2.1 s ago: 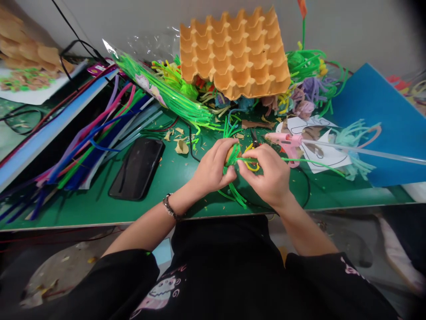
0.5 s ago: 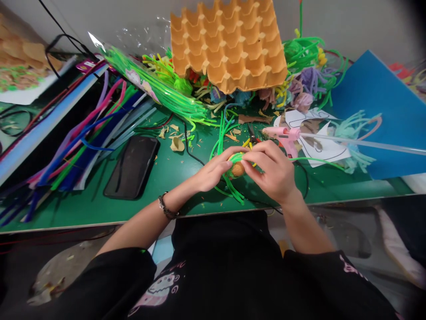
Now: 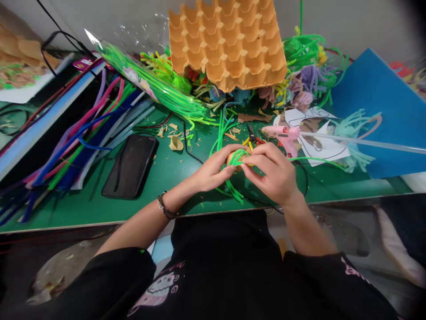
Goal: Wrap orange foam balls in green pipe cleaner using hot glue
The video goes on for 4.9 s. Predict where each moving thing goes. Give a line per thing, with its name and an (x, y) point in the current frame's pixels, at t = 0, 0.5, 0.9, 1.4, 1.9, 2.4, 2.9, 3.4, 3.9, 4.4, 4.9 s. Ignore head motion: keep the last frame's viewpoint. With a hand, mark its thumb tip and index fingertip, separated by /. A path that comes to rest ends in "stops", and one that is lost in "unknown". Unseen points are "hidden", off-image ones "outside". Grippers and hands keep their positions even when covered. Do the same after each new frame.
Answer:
green pipe cleaner: (245, 159) (242, 163) (244, 164) (247, 162) (248, 159) (248, 160) (253, 159) (254, 161) (250, 162) stops
left hand: (239, 167)/(249, 150) (238, 168)/(247, 149) (237, 167)/(245, 148) (235, 168)/(246, 141) (238, 169)/(245, 138) (238, 173)/(249, 143) (238, 172)/(247, 144) (237, 173)/(252, 150) (240, 176)/(250, 152) (237, 174)/(250, 157) (238, 177)/(252, 159)
right hand: (245, 163)/(243, 167) (242, 165)/(244, 172) (244, 164)/(245, 166) (244, 159)/(247, 164) (249, 158)/(250, 161) (247, 158)/(250, 163) (256, 159)/(257, 160) (251, 159)/(258, 167) (246, 162)/(253, 171) (246, 164)/(253, 175) (247, 166)/(254, 175)

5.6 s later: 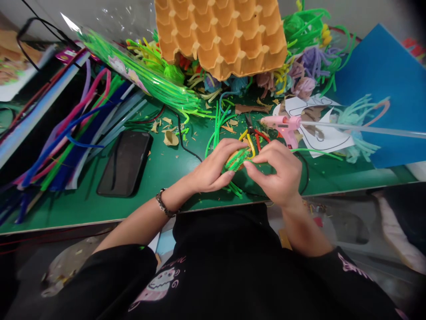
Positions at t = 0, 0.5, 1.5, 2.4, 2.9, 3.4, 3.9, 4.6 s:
orange foam ball: (236, 160) (234, 158) (236, 159) (239, 165) (237, 168) (235, 158) (235, 158) (229, 150)
green pipe cleaner: (247, 159) (248, 158) (249, 157) (251, 164) (244, 167) (239, 168) (237, 168) (231, 163)
left hand: (237, 175)/(252, 147) (234, 174)/(248, 145) (234, 170)/(249, 146) (237, 175)/(254, 150) (238, 179)/(253, 162) (232, 168)/(244, 151) (233, 168)/(244, 150) (227, 160)/(233, 141)
right hand: (245, 161)/(253, 168) (249, 160)/(250, 158) (251, 159)/(248, 157) (255, 165)/(253, 165) (246, 173)/(242, 173) (241, 173)/(238, 172) (238, 172)/(237, 174) (237, 175)/(229, 168)

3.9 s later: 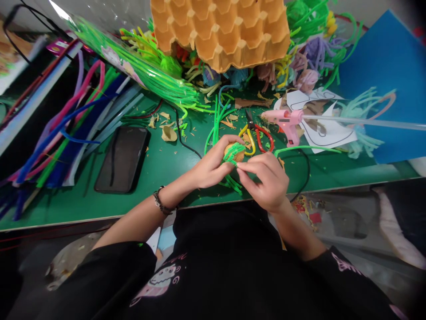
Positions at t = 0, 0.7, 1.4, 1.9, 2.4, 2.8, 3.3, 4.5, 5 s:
orange foam ball: (235, 154) (229, 146) (229, 146) (230, 146) (222, 140) stops
green pipe cleaner: (237, 164) (231, 158) (236, 165) (244, 170) (249, 162) (256, 159) (255, 155) (244, 158) (245, 159)
pink hot glue gun: (287, 119) (287, 119) (287, 119) (287, 119) (287, 119) (289, 120) (316, 110) (280, 129) (280, 127)
left hand: (233, 163)/(244, 145) (227, 156)/(233, 135) (234, 159)/(231, 131) (238, 161)/(233, 131) (231, 149)/(224, 124) (235, 151)/(222, 122) (231, 148)/(219, 120) (235, 151)/(225, 121) (235, 152)/(225, 121)
right hand: (239, 168)/(237, 169) (237, 170)/(229, 163) (241, 163)/(237, 157) (258, 151)/(252, 158) (310, 147)/(304, 159) (289, 138)/(298, 126) (301, 125)/(305, 115) (270, 146)/(280, 149) (270, 145)/(282, 149)

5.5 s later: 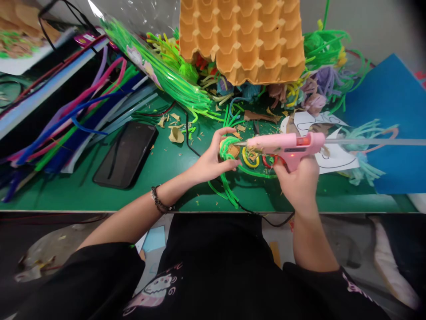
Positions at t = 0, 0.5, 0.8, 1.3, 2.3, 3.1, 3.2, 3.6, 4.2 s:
orange foam ball: (230, 149) (231, 149) (231, 150) (231, 151) (229, 147) (229, 145) (229, 145) (225, 141) (227, 144)
green pipe cleaner: (250, 172) (252, 174) (252, 176) (253, 176) (252, 175) (253, 174) (253, 174) (261, 169) (264, 163)
pink hot glue gun: (288, 145) (292, 143) (293, 144) (294, 145) (292, 147) (290, 149) (292, 149) (324, 141) (300, 146)
left hand: (241, 163)/(235, 132) (240, 165)/(237, 134) (241, 166)/(238, 134) (239, 167)/(237, 134) (234, 163)/(230, 125) (234, 161)/(231, 127) (234, 161)/(230, 126) (233, 156)/(226, 123) (238, 159)/(231, 128)
right hand: (278, 161)/(287, 162) (281, 160)/(290, 160) (276, 160)/(291, 165) (283, 162)/(293, 162) (285, 165)/(288, 157) (283, 166)/(286, 158) (278, 164)/(286, 161) (307, 153)/(320, 142) (301, 157)/(311, 148)

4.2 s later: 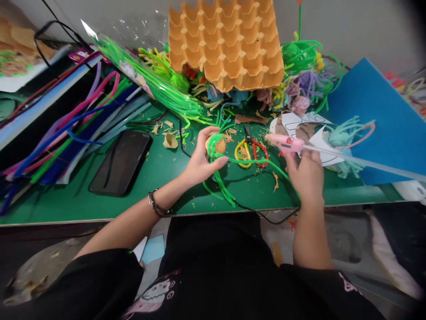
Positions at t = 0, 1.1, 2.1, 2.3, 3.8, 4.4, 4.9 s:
orange foam ball: (218, 146) (224, 154) (230, 161) (231, 162) (234, 172) stops
green pipe cleaner: (253, 162) (240, 159) (241, 162) (240, 162) (244, 167) (242, 164) (242, 164)
left hand: (229, 159)/(220, 131) (233, 165)/(232, 142) (231, 172)/(243, 149) (231, 174)/(243, 148) (231, 186)/(250, 163) stops
right hand: (289, 154)/(299, 146) (242, 161)/(239, 161) (241, 161)/(240, 162) (240, 161)/(240, 162) (244, 166)/(247, 166) (251, 160)/(241, 164) (249, 161)/(241, 163)

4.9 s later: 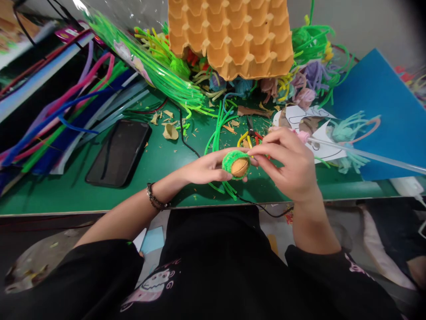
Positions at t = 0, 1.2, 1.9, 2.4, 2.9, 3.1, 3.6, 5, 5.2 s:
green pipe cleaner: (248, 156) (247, 160) (239, 165) (239, 165) (246, 164) (247, 162) (245, 158) (250, 157) (252, 156)
left hand: (236, 180)/(258, 153) (232, 170)/(256, 156) (232, 174)/(248, 166) (234, 175)/(252, 166) (235, 174)/(250, 163) (235, 173)/(251, 156) (242, 166)/(249, 154) (236, 165)/(247, 150) (236, 155)/(246, 149)
right hand: (256, 153)/(247, 155) (253, 155)/(244, 156) (246, 164)/(240, 166) (245, 163)/(240, 166) (246, 165)/(248, 166) (247, 164)/(250, 166) (244, 161)/(245, 167) (249, 156)/(252, 161) (254, 157)/(252, 157)

